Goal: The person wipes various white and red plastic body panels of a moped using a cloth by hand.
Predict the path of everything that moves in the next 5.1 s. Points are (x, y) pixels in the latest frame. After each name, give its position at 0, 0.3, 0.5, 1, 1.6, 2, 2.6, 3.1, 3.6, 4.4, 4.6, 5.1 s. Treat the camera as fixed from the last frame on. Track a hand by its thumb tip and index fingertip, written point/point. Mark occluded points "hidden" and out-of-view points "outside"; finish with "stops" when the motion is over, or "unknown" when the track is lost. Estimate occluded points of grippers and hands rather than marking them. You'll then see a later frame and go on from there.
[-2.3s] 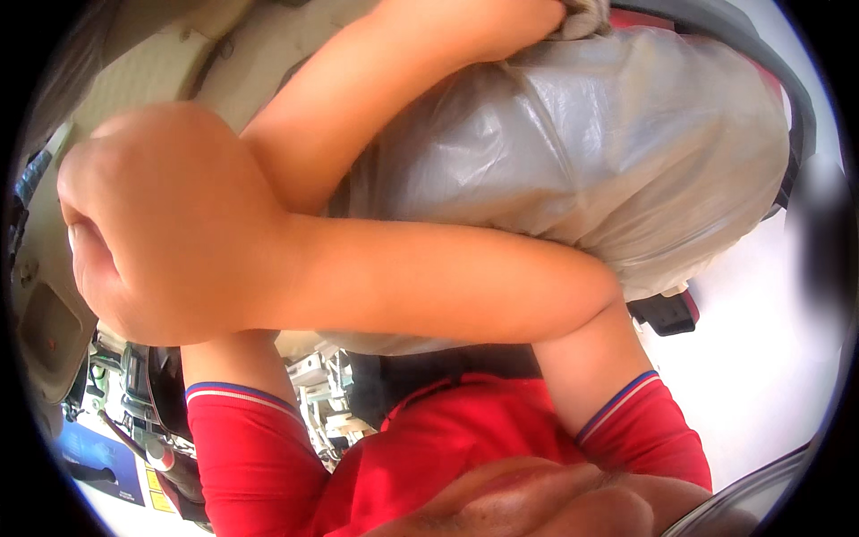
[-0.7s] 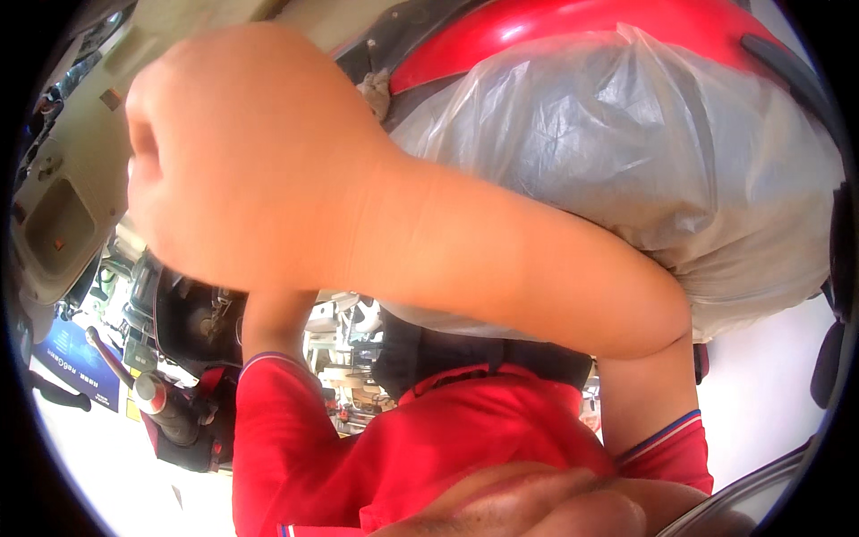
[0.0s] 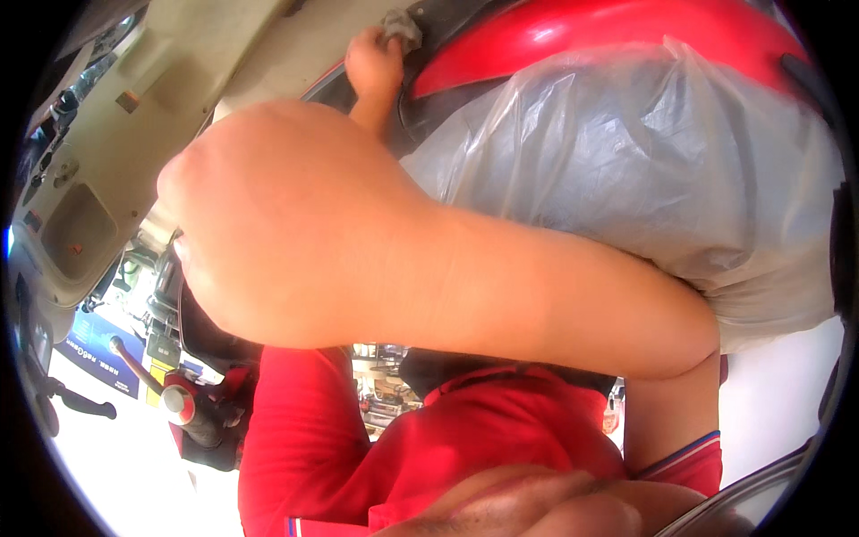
grey cleaning cloth: (401, 30) (331, 111) (399, 28) (453, 30) (338, 130) (366, 56) (268, 148) (345, 78) (336, 140) (291, 122) (325, 87) (272, 145)
left hand: (390, 44)/(377, 37) (336, 110)/(326, 113) (403, 37)/(382, 33) (435, 48)/(432, 32) (357, 122)/(349, 123) (365, 70)/(352, 65) (274, 154)/(272, 160) (342, 88)/(331, 89) (354, 143)/(345, 148) (303, 115)/(293, 124) (325, 88)/(315, 92) (276, 147)/(278, 153)
right hand: (242, 257)/(242, 240) (234, 257)/(240, 243) (244, 251)/(249, 238) (257, 243)/(261, 226) (404, 165)/(396, 147) (460, 127)/(453, 111) (495, 132)/(489, 115) (508, 132)/(501, 115) (500, 126)/(494, 110) (500, 109)/(495, 99) (503, 100)/(498, 91) (496, 90)/(492, 82)

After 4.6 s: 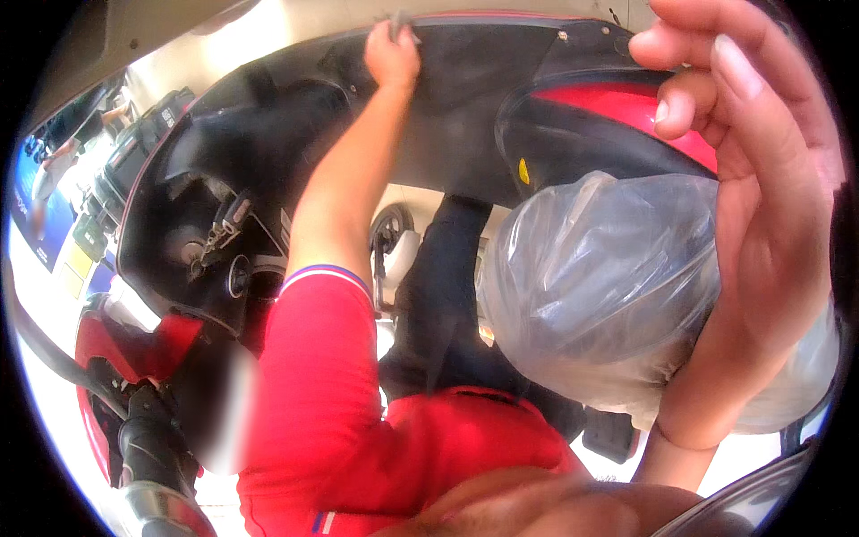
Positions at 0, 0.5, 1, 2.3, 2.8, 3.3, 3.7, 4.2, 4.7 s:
grey cleaning cloth: (401, 26) (306, 56) (387, 103) (488, 106) (363, 171) (454, 122) (386, 178) (395, 148) (405, 112)
left hand: (402, 27)/(387, 25) (310, 60)/(306, 68) (395, 120)/(390, 114) (491, 128)/(483, 119) (369, 167)/(363, 173) (452, 143)/(440, 135) (395, 184)/(390, 183) (512, 200)/(501, 186) (424, 116)/(409, 116)
right hand: (704, 182)/(692, 166) (698, 168)/(686, 154) (688, 175)/(676, 160) (693, 172)/(682, 160) (693, 160)/(682, 149) (698, 150)/(684, 137) (682, 129)/(667, 122) (682, 116)/(668, 110) (684, 110)/(667, 105)

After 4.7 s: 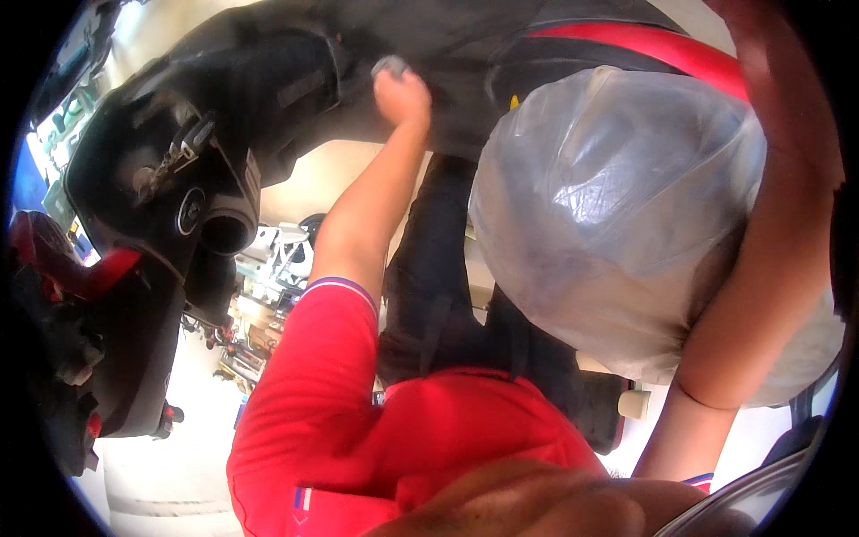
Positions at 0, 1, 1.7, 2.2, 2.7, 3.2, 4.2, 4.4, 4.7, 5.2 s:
grey cleaning cloth: (391, 67) (340, 77) (285, 111) (269, 58) (321, 38) (233, 52) (319, 120) (292, 153) (295, 135) (401, 211)
left hand: (410, 71)/(394, 71) (353, 87)/(345, 84) (279, 115)/(275, 111) (275, 61)/(270, 65) (321, 58)/(316, 59) (237, 57)/(228, 64) (324, 136)/(318, 137) (291, 162)/(292, 162) (280, 136)/(281, 127) (387, 209)/(386, 206)

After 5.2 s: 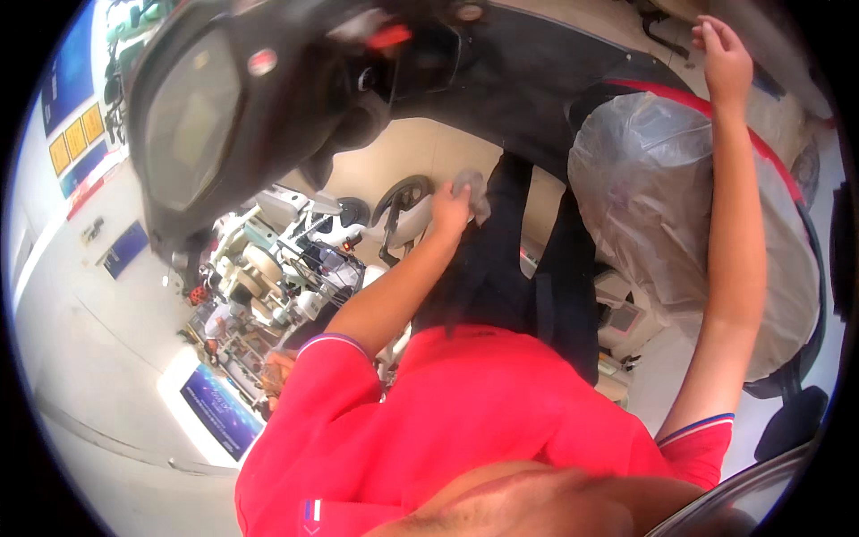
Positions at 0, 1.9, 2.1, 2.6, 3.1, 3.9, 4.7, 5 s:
grey cleaning cloth: (471, 192) (370, 174) (327, 125) (205, 171) (234, 239) (189, 182) (214, 109) outside
left hand: (462, 185)/(457, 187) (201, 233)/(206, 226) (214, 226)/(220, 219) (216, 219)/(223, 214) (209, 218)/(218, 213) stops
right hand: (695, 17)/(689, 11) (361, 179)/(376, 134) (314, 132)/(333, 86) (217, 185)/(202, 172) (226, 245)/(229, 221) (194, 196)/(184, 162) (202, 129)/(225, 91) outside

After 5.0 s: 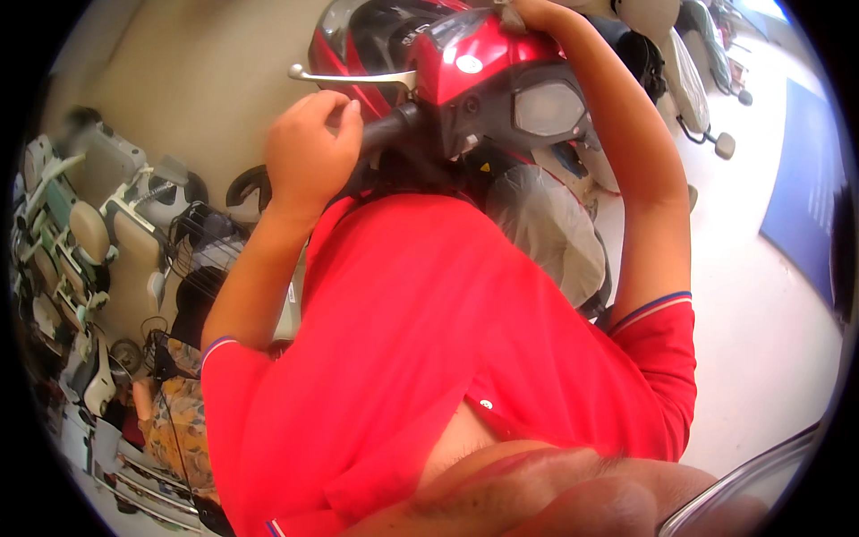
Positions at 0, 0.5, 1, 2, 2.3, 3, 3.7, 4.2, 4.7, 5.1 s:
grey cleaning cloth: (511, 17) (410, 70) (577, 48) (569, 118) (462, 78) hidden hidden (558, 152) (537, 230) (511, 209)
left hand: (346, 105)/(337, 105) (345, 107)/(339, 108) (347, 110)/(341, 108) (311, 108)/(305, 115) (309, 107)/(303, 116) (303, 109)/(296, 115) (309, 109)/(302, 114) (332, 123)/(323, 113) (363, 144)/(369, 80) (358, 139)/(357, 63)
right hand: (485, 19)/(490, 22) (406, 64)/(405, 58) (562, 42)/(558, 33) (576, 113)/(586, 101) (456, 120)/(468, 97) (591, 129)/(597, 129) (586, 120)/(591, 119) (589, 154)/(589, 149) (562, 227)/(561, 229) (535, 209)/(534, 213)

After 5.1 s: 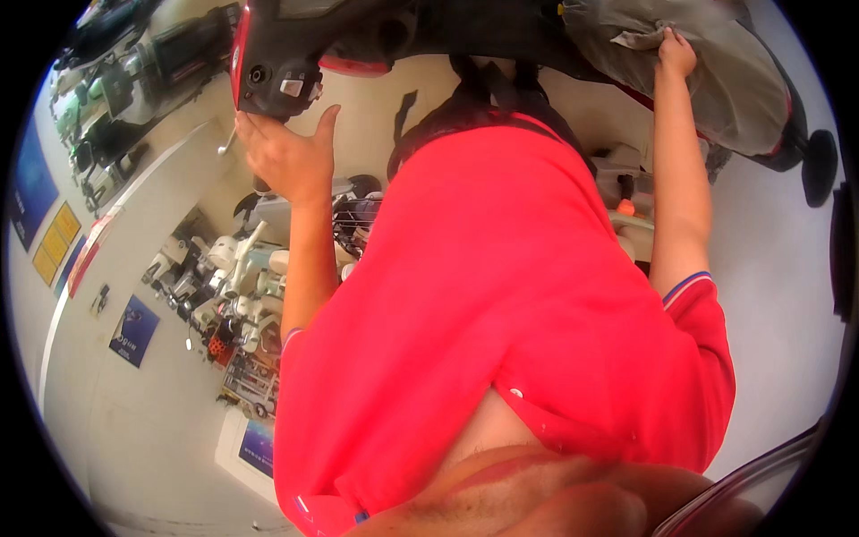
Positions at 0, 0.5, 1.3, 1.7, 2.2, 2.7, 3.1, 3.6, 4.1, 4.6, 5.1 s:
grey cleaning cloth: (640, 38) (621, 37) (575, 90) (532, 81) (497, 110) (466, 138) (372, 110) (324, 60) (284, 9) (209, 23) hidden
left hand: (332, 109)/(246, 102) (307, 94)/(256, 110) (306, 147)/(287, 149) (344, 141)/(339, 124) (320, 192)/(335, 154) (238, 193)/(253, 170) (208, 178)/(221, 159) (187, 117)/(195, 108) (191, 58)/(201, 55) (194, 27)/(218, 31) outside
right hand: (663, 25)/(670, 30) (642, 31)/(645, 34) (572, 81)/(578, 83) (532, 72)/(539, 75) (463, 63)/(470, 61) (468, 117)/(476, 128) (381, 94)/(386, 101) (325, 50)/(338, 53) (285, 11)/(298, 8) (193, 39)/(199, 32) (241, 28)/(266, 16)

